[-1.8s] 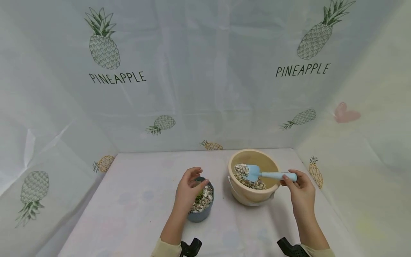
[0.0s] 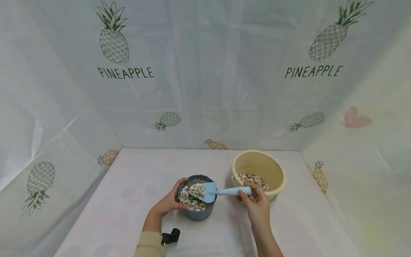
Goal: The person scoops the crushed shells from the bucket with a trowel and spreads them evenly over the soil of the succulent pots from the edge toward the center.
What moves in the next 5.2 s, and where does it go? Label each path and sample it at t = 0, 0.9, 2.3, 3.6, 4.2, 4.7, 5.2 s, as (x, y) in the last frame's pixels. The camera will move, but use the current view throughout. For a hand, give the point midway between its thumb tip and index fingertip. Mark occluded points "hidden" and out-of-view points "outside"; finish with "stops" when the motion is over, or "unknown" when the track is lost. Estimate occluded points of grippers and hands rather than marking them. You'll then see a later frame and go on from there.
light blue trowel: (219, 192) (216, 195) (206, 189) (206, 182) (205, 182) (206, 182) (205, 178)
right hand: (243, 190) (238, 194) (217, 184) (213, 174) (213, 174) stops

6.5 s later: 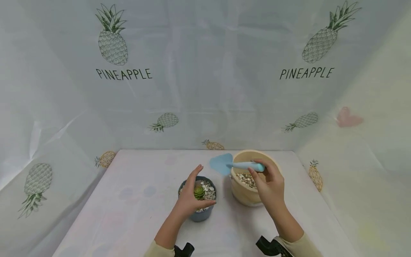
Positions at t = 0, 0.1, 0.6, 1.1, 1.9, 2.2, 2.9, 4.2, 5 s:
light blue trowel: (236, 165) (243, 163) (270, 166) (269, 174) (259, 171) (259, 171) (258, 172) (261, 183) (266, 181)
left hand: (210, 185) (219, 185) (246, 186) stops
right hand: (254, 168) (263, 168) (287, 172) (280, 177) (266, 172) (266, 173) (265, 176) (276, 183) (281, 182)

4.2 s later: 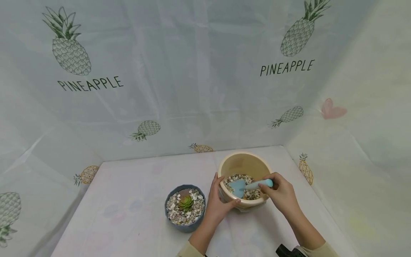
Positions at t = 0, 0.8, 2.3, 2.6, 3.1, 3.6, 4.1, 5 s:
light blue trowel: (249, 186) (253, 184) (250, 183) (251, 183) (255, 184) (252, 185) (229, 190) (217, 198)
left hand: (233, 189) (233, 189) (234, 189) (234, 188) (231, 188) (216, 189) (186, 197) (177, 203)
right hand: (264, 185) (269, 184) (267, 184) (273, 186) (281, 189) (280, 189) (257, 191) (242, 197)

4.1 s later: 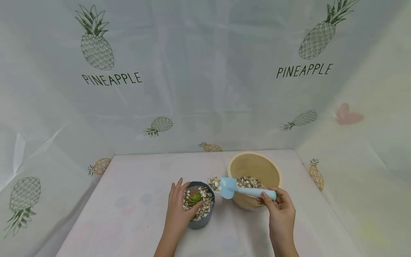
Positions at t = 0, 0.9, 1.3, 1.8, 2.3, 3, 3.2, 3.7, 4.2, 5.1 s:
light blue trowel: (240, 190) (228, 197) (226, 198) (227, 193) (227, 190) (221, 193) (219, 194) (214, 191) (207, 186) hidden
left hand: (197, 194) (187, 200) (189, 201) (191, 203) (194, 205) (199, 205) (198, 203) stops
right hand: (268, 192) (253, 197) (251, 197) (251, 193) (251, 188) (243, 189) (239, 189) (228, 183) (213, 175) unknown

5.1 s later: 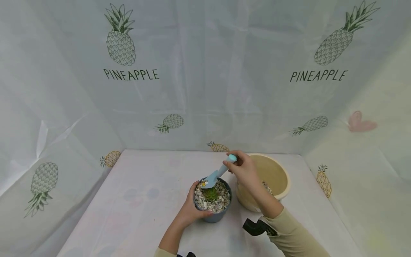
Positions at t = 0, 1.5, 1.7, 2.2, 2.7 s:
light blue trowel: hidden (259, 164) (268, 167) (275, 181) (277, 187)

